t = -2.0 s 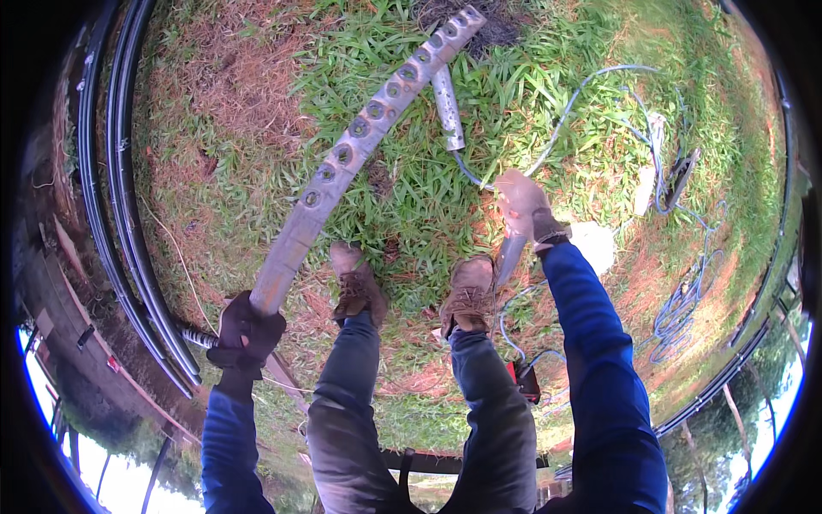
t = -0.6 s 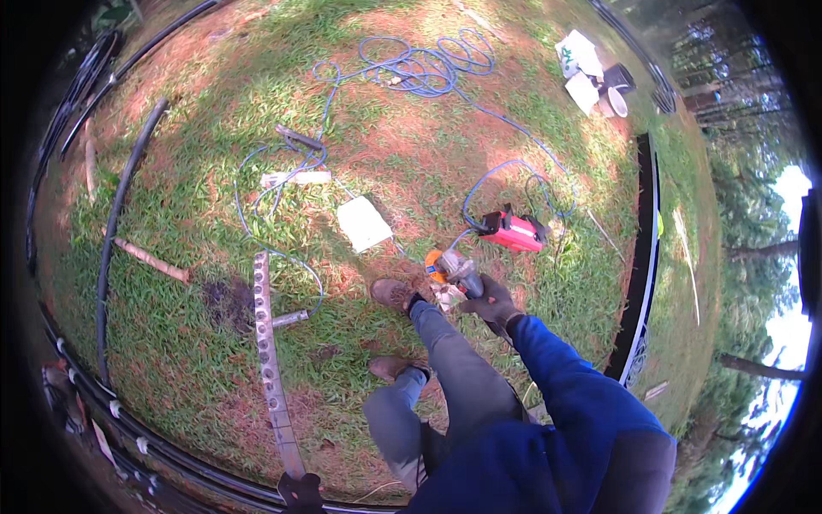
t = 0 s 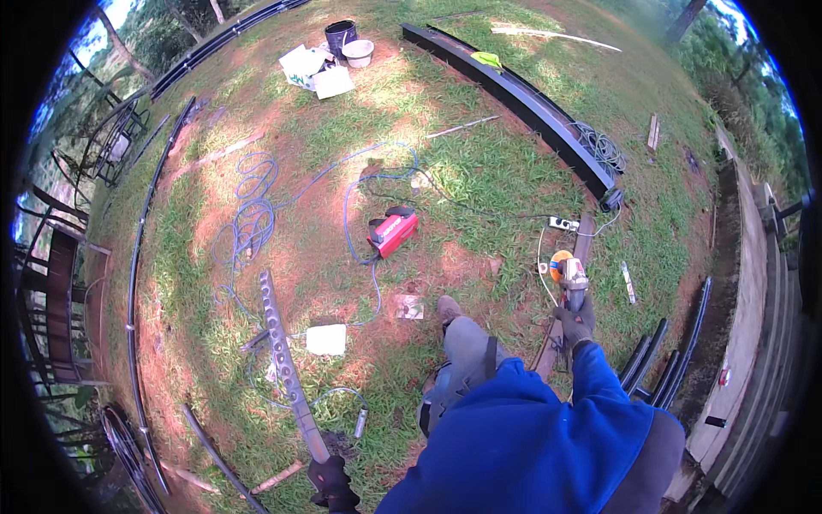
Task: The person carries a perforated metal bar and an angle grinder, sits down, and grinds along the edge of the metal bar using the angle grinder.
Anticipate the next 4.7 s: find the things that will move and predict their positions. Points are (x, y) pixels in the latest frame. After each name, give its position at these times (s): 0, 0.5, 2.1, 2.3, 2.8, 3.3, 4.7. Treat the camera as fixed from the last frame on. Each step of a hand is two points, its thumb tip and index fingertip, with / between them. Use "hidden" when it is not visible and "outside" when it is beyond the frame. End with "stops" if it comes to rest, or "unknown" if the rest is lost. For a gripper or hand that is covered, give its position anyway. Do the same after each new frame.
perforated metal bar: (289, 379) (403, 190) (517, 41) (522, 42) (515, 73) (512, 84) (532, 81)
angle grinder with orange disc: (573, 284) (600, 285) (559, 133) (553, 122) (524, 101) (513, 96) (536, 112)
left hand: (336, 455)/(331, 456) (375, 296)/(367, 302) (453, 46)/(450, 47) (465, 44)/(463, 45) (478, 67)/(481, 68) (475, 74)/(484, 70) (521, 115)/(522, 119)
right hand: (558, 311)/(576, 298) (582, 291)/(592, 297) (543, 127)/(553, 137) (538, 116)/(550, 125) (508, 92)/(522, 103) (497, 88)/(509, 97) (540, 105)/(534, 111)

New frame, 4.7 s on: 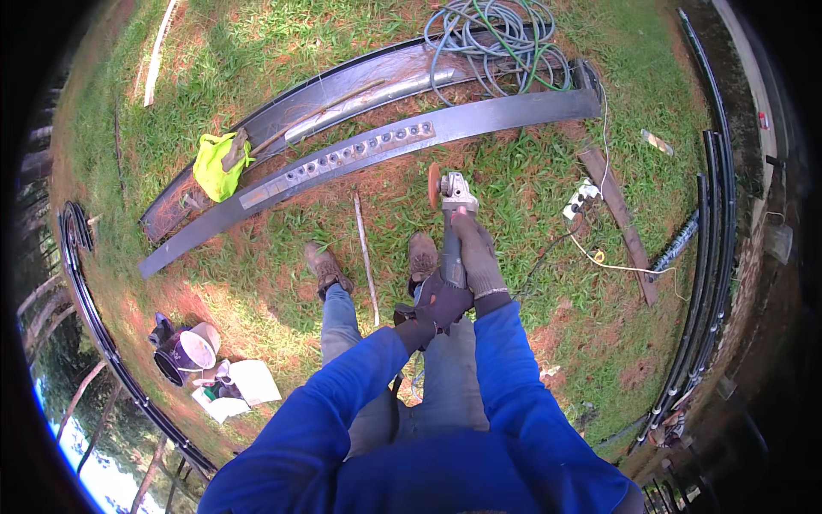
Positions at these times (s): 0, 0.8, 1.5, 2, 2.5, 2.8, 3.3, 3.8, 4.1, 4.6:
perforated metal bar: (334, 158) (342, 154) (338, 151) (335, 152) (335, 154) (336, 153) (325, 159) (307, 223) (306, 243) (310, 253)
angle grinder with orange disc: (453, 218) (457, 140) (445, 140) (447, 136) (448, 130) (451, 132) (448, 137) (401, 155) (363, 171) (353, 169)
left hand: (475, 295)/(470, 276) (252, 201)/(240, 190) (263, 196)/(250, 185) (265, 199)/(252, 188) (265, 201)/(254, 189) (266, 200)/(254, 189) (261, 210)/(254, 197) (269, 293)/(260, 288) (288, 314)/(283, 315) (311, 315)/(306, 314)
right hand: (454, 219)/(449, 222) (454, 179)/(474, 150) (441, 173)/(466, 140) (440, 169)/(467, 137) (445, 166)/(466, 135) (444, 164)/(463, 134) (444, 174)/(465, 140) (413, 192)/(417, 155) (384, 202)/(375, 171) (374, 199)/(367, 167)

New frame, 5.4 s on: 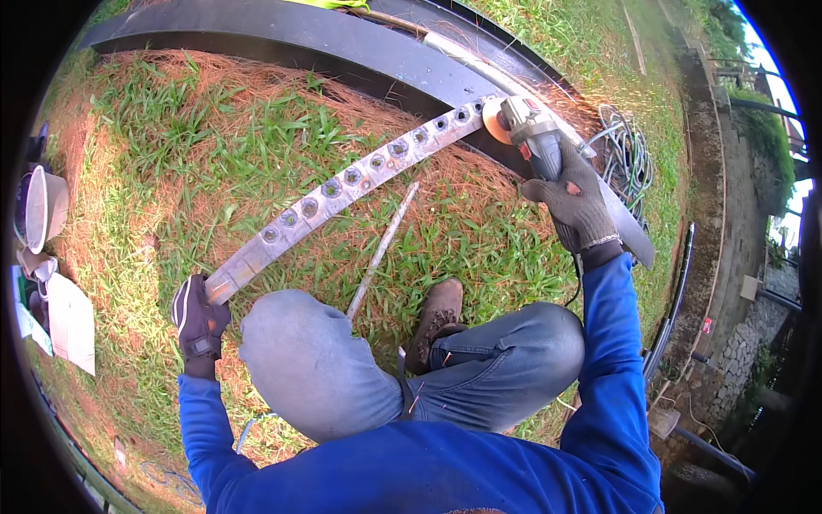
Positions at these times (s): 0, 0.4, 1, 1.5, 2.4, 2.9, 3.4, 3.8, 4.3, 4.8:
angle grinder with orange disc: (534, 137) (536, 136) (537, 135) (537, 132) (540, 130) (543, 129) (542, 122) (541, 115) stops
right hand: (527, 188)/(542, 142) (533, 192)/(540, 140) (536, 187)/(547, 140) (535, 182)/(546, 137) (542, 174)/(548, 136) (547, 173)/(550, 138) (552, 169)/(556, 132) (552, 168)/(562, 130) (547, 168)/(563, 128) (545, 167)/(565, 120)

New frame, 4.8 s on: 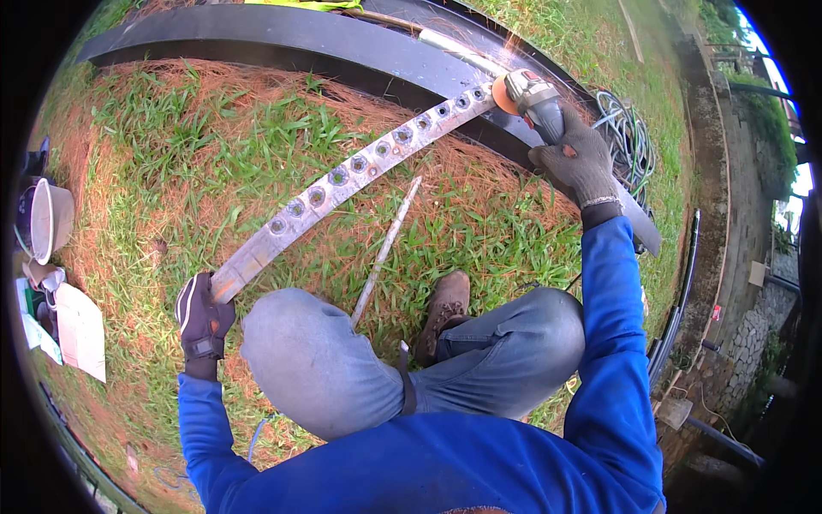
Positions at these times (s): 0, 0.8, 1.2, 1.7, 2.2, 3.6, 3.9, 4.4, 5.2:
perforated metal bar: (348, 171) (346, 169) (351, 167) (352, 166) (352, 165) (351, 163) (347, 164) (347, 156) (344, 153)
angle grinder with orange disc: (537, 104) (534, 111) (526, 118) (521, 113) (521, 110) (527, 93) (526, 93) (530, 94) (523, 93)
right hand: (539, 157)/(557, 110) (533, 164)/(554, 125) (527, 170)/(543, 120) (528, 164)/(535, 119) (537, 165)/(537, 125) (524, 144)/(549, 106) (522, 146)/(547, 107) stops

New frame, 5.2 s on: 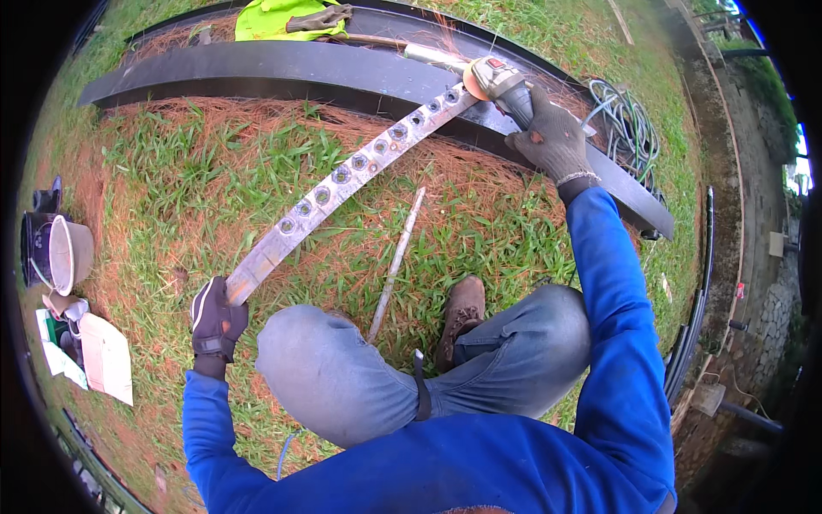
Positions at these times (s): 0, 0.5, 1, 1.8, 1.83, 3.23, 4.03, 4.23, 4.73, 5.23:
angle grinder with orange disc: (505, 91) (502, 94) (498, 95) (495, 98) (495, 98) (489, 91) (484, 94) (481, 99) (471, 106) (473, 106)
right hand: (511, 145)/(534, 107) (511, 144)/(529, 105) (509, 144)/(523, 109) (507, 145)/(517, 105) (507, 146)/(517, 106) (510, 140)/(505, 102) (509, 149)/(515, 112) (503, 149)/(502, 104) (502, 157)/(498, 119) (503, 155)/(499, 116)

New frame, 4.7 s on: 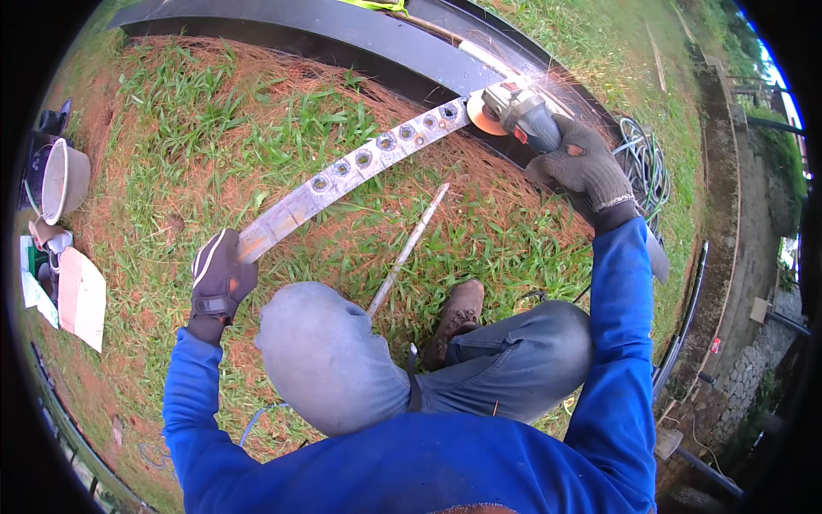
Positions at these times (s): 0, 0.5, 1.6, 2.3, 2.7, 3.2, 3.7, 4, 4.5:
angle grinder with orange disc: (523, 114) (525, 114) (531, 112) (539, 115) (529, 121) (524, 127) (519, 124) (531, 132) (522, 121)
right hand: (543, 169)/(544, 133) (544, 168)/(545, 131) (552, 171)/(551, 136) (551, 167)/(554, 132) (542, 174)/(547, 139) (542, 183)/(543, 149) (541, 182)/(545, 148) stops

